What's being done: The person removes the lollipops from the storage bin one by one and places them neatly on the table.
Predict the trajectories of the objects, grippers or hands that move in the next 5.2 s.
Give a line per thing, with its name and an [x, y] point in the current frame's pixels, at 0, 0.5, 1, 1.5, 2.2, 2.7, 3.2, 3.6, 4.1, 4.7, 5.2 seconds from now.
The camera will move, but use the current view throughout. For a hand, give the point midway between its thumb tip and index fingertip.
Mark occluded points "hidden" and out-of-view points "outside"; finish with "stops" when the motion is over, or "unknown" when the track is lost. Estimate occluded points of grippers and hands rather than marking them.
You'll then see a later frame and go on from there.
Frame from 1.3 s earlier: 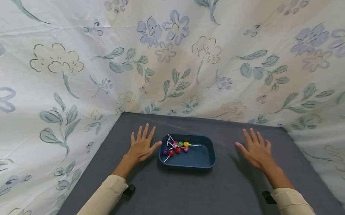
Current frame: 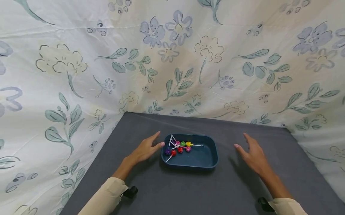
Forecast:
left hand: [163, 138] [165, 145] [165, 146] stops
right hand: [242, 139] [233, 139] [222, 141] [210, 143] [199, 142] [195, 143] [191, 145] [189, 148] [189, 149] [188, 151] [190, 149]

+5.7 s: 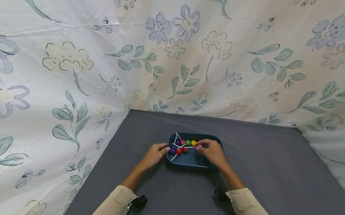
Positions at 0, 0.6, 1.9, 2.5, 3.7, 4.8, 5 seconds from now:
pink lollipop: [199, 148] [206, 145] [221, 146] [229, 147] [244, 149] [250, 153] [250, 153]
right hand: [198, 146] [205, 143] [220, 144] [229, 145] [244, 148] [252, 152] [251, 153]

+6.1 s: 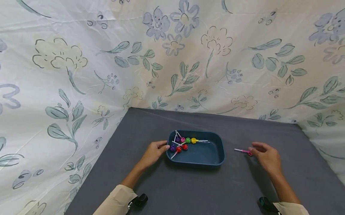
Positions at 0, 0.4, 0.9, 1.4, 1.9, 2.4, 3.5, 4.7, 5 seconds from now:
right hand: [253, 147] [248, 144] [242, 141] [232, 140] [222, 140] [214, 141] [199, 140] [189, 144] [187, 145]

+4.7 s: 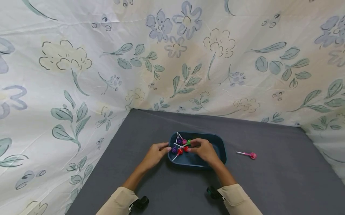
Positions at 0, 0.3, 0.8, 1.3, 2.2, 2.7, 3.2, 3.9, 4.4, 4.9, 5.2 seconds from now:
red lollipop: [186, 149] [186, 149] [187, 150] [188, 150] [200, 147] [210, 144] [219, 146] [230, 149] [236, 149] [244, 151] [248, 154]
right hand: [190, 146] [188, 148] [186, 150] [187, 151] [199, 146] [208, 144] [217, 144] [228, 147] [235, 148] [243, 150] [246, 153]

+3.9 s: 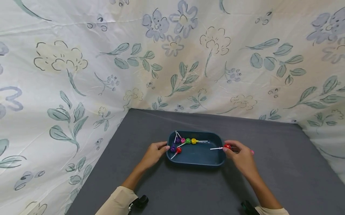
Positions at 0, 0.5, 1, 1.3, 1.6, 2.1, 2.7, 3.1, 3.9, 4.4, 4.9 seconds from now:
red lollipop: [227, 147] [234, 148] [241, 149] [246, 152] [248, 153] [252, 156] [253, 158] [253, 159] stops
right hand: [225, 145] [233, 146] [241, 148] [244, 151] [248, 152] [252, 155] [255, 157] [255, 156] [247, 147] [239, 144] [229, 142]

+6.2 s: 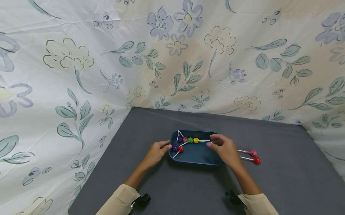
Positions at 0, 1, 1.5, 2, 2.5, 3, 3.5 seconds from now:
right hand: [210, 140] [203, 138] [200, 138] [197, 140] [195, 145] [196, 146] [199, 142]

